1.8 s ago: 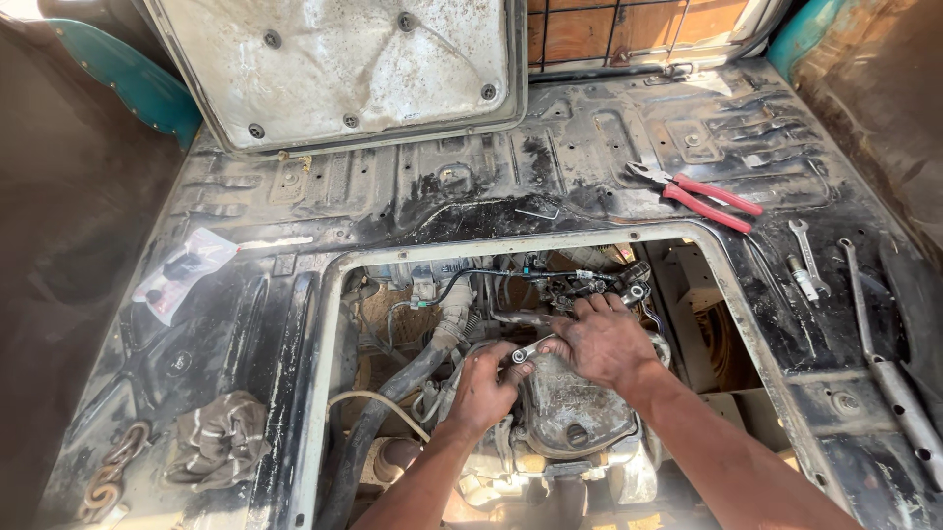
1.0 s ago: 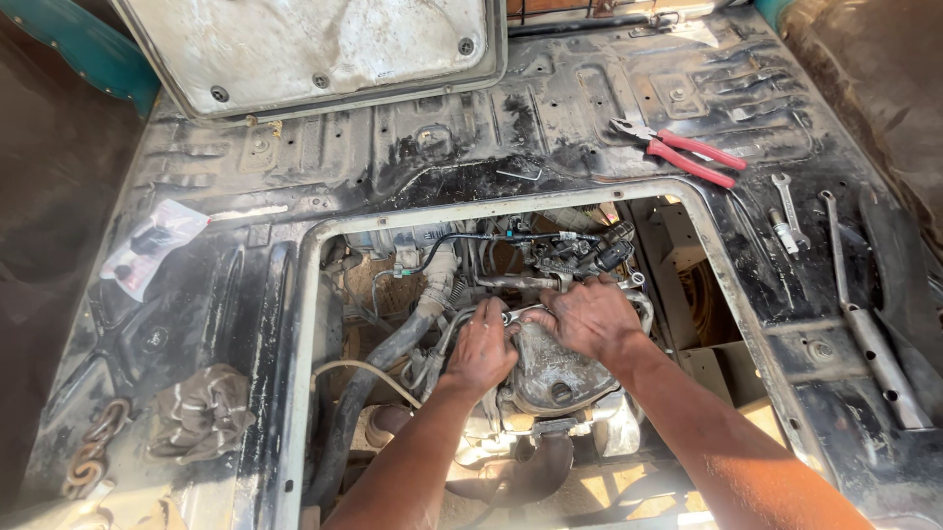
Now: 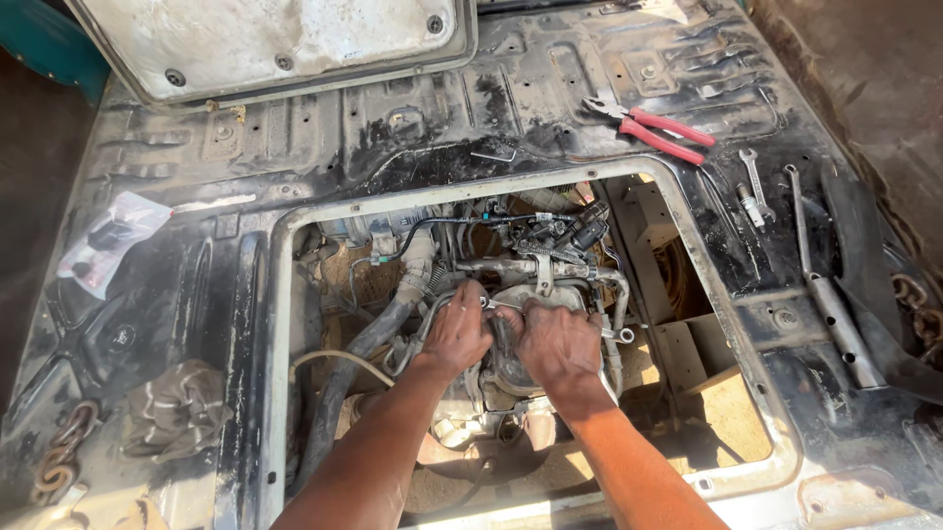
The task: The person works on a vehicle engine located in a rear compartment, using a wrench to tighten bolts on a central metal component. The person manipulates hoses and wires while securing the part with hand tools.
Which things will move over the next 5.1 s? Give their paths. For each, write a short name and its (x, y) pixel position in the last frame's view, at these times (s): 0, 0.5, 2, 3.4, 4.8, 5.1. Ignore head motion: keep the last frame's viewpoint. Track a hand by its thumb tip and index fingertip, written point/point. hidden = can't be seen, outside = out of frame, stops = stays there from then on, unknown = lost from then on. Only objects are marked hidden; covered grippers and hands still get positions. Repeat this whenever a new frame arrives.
long silver double ring wrench: (556, 318) (558, 320) (545, 259) (567, 327) hidden (534, 269)
left hand: (478, 325)/(475, 294) (492, 310)/(484, 303) (482, 317)/(485, 296) (515, 368)/(507, 359) (497, 368)/(508, 353) (501, 362)/(510, 346)
right hand: (501, 303)/(533, 325) (506, 300)/(522, 305) (516, 283)/(528, 258) (527, 353)/(543, 333) (503, 348)/(524, 362) (513, 361)/(491, 340)

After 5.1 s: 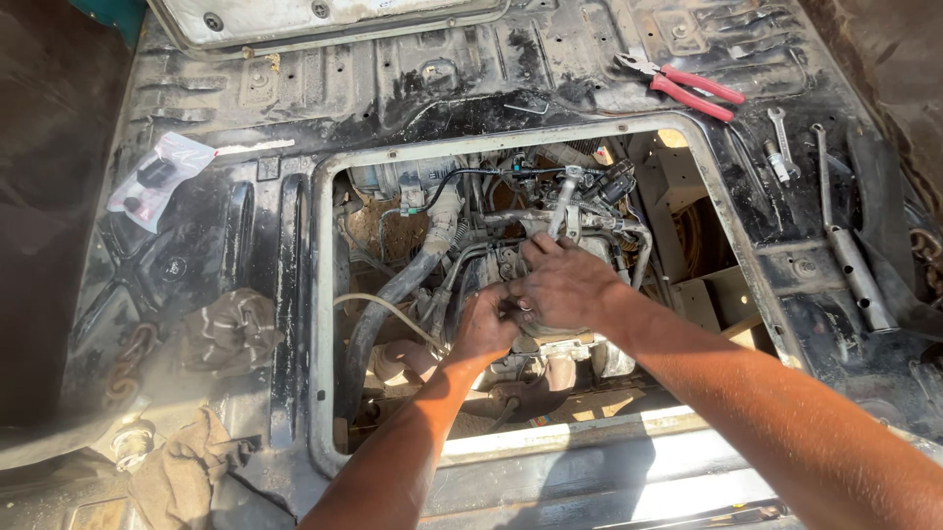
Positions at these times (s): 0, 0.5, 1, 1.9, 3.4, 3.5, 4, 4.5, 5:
long silver double ring wrench: (557, 221) (559, 231) (561, 240) (540, 222) (591, 295) (591, 298) (585, 324) (597, 296) (557, 243)
left hand: (516, 311)/(526, 297) (504, 315)/(518, 304) (503, 318)/(523, 291) (517, 305)/(521, 292) (508, 328)/(510, 307) (502, 330)/(512, 301) (508, 327)/(508, 284) (506, 337)/(504, 291) (507, 337)/(508, 299)
right hand: (532, 307)/(511, 288) (514, 297)/(534, 313) (530, 317)/(518, 289) (533, 306)/(511, 288) (556, 305)/(587, 292) (557, 305)/(586, 299) (554, 317)/(580, 333) (548, 283)/(569, 289) (526, 280)/(544, 263)

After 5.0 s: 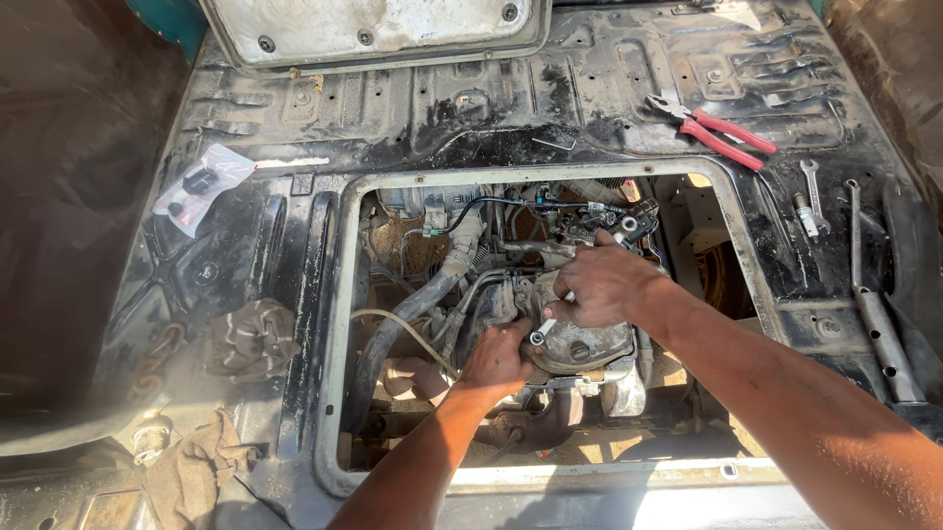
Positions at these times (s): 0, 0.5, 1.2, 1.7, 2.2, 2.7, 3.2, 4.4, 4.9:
long silver double ring wrench: (581, 283) (580, 290) (592, 304) (598, 312) (613, 334) (610, 349) (718, 283) (660, 351) (770, 254)
left hand: (523, 369)/(527, 330) (522, 368)/(529, 327) (518, 346)/(512, 340) (524, 350)/(516, 338) (519, 349)/(524, 332) (509, 350)/(523, 336) (648, 278)/(639, 272) (641, 301)/(647, 286) (648, 290)/(642, 281)
right hand: (546, 317)/(565, 300) (550, 319)/(568, 299) (578, 322)/(600, 294) (580, 325)/(610, 307) (600, 336)/(621, 336) (585, 341)/(605, 347) (706, 273)/(728, 280) (660, 304)/(654, 316) (688, 237)/(693, 267)

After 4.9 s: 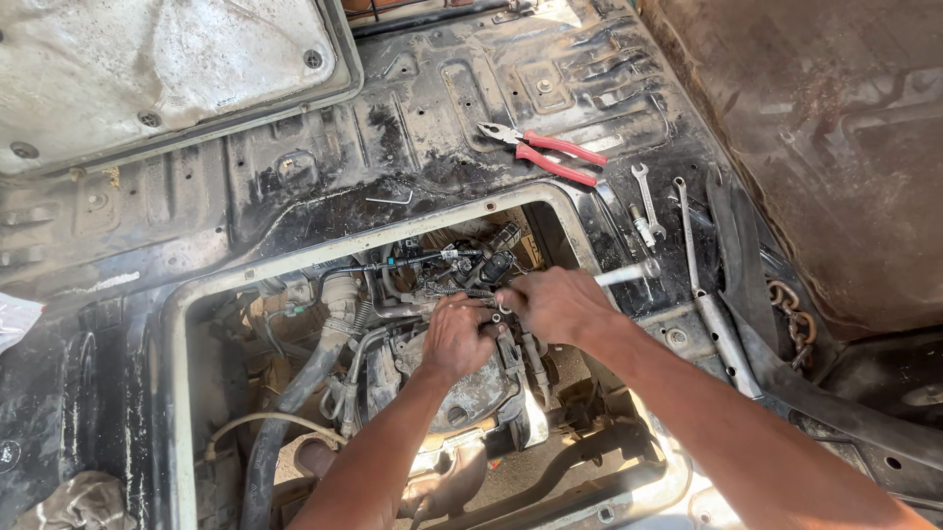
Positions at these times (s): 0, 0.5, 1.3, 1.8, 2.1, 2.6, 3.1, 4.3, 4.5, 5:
long silver double ring wrench: (582, 286) (561, 281) (532, 253) (499, 401) (554, 283) (542, 276) (531, 270) (525, 262) (537, 265) (526, 395)
left hand: (498, 329)/(494, 318) (481, 341)/(472, 334) (488, 336)/(488, 326) (482, 324)/(497, 308) (484, 334)/(490, 325) (496, 342)/(487, 315) (485, 340)/(488, 323) (487, 340)/(486, 332) (475, 349)/(468, 347) (477, 331)/(488, 320)
right hand: (500, 290)/(522, 310) (515, 316)/(517, 309) (511, 314)/(503, 304) (491, 311)/(493, 342) (504, 321)/(515, 312) (505, 320)/(513, 316) (507, 332)/(512, 314) (511, 329)/(513, 315) (511, 326)/(510, 312) (485, 335)/(501, 342)

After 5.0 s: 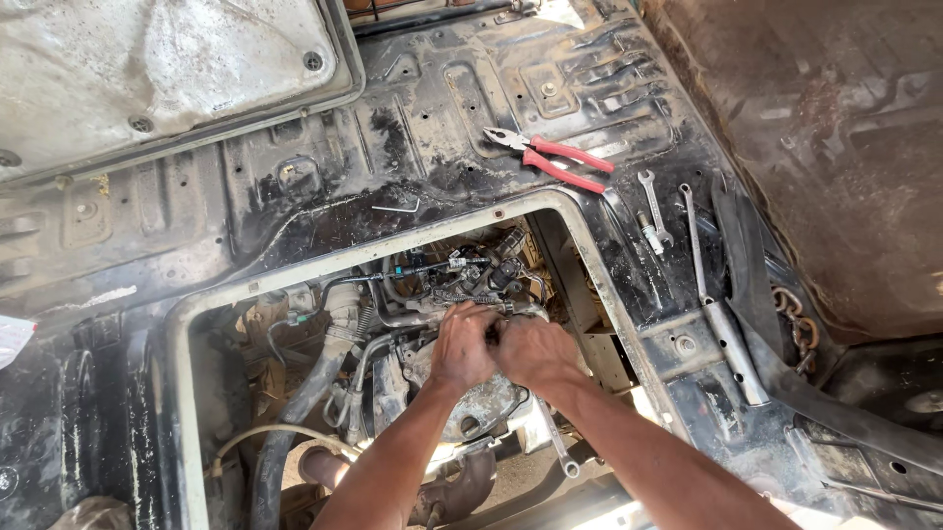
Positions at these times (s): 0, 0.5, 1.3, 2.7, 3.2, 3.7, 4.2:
long silver double ring wrench: (541, 405) (558, 279) (564, 375) (544, 270) (561, 286) (571, 301) (578, 334)
left hand: (488, 340)/(498, 328) (493, 347)/(495, 330) (489, 338)/(498, 321) (491, 342)/(494, 325) (491, 337)/(496, 321) (517, 333)/(497, 322) (502, 330)/(499, 323)
right hand: (498, 345)/(515, 351) (519, 332)/(522, 322) (508, 328)/(520, 338) (522, 330)/(516, 311) (512, 335)/(525, 309) (506, 341)/(534, 320) (500, 331)/(536, 326)

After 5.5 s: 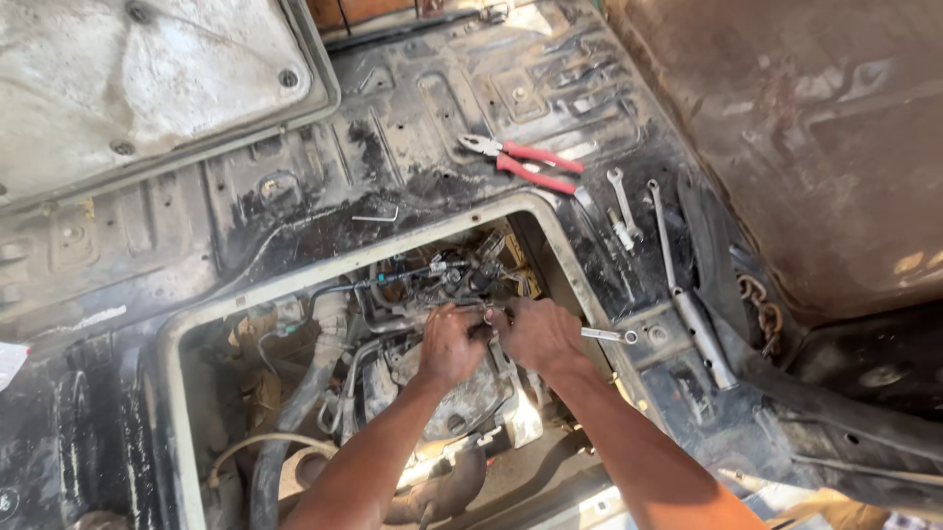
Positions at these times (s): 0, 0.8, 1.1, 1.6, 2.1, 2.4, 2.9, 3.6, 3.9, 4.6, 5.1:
long silver double ring wrench: (566, 327) (672, 217) (671, 217) (647, 210) stops
small steel deep socket: hidden (610, 179) (613, 188) (623, 207) stops
white and metal spark plug: (622, 231) (622, 231) (622, 231) (644, 217) (547, 284) (491, 323) (400, 386) stops
left hand: (487, 332)/(489, 323) (612, 188)/(596, 184) (617, 204)/(618, 194) (644, 225)/(629, 191) (396, 328)/(395, 331) (362, 389)/(364, 387) (378, 398)/(379, 390) (386, 388)/(380, 383) (388, 380)/(383, 394) (372, 398)/(383, 381) (381, 397)/(377, 403)
right hand: (492, 310)/(515, 314) (649, 191)/(650, 177) (633, 210)/(651, 207) (652, 202)/(664, 188) (452, 284)/(462, 290) (424, 320)/(454, 315) (413, 314)/(447, 303) stops

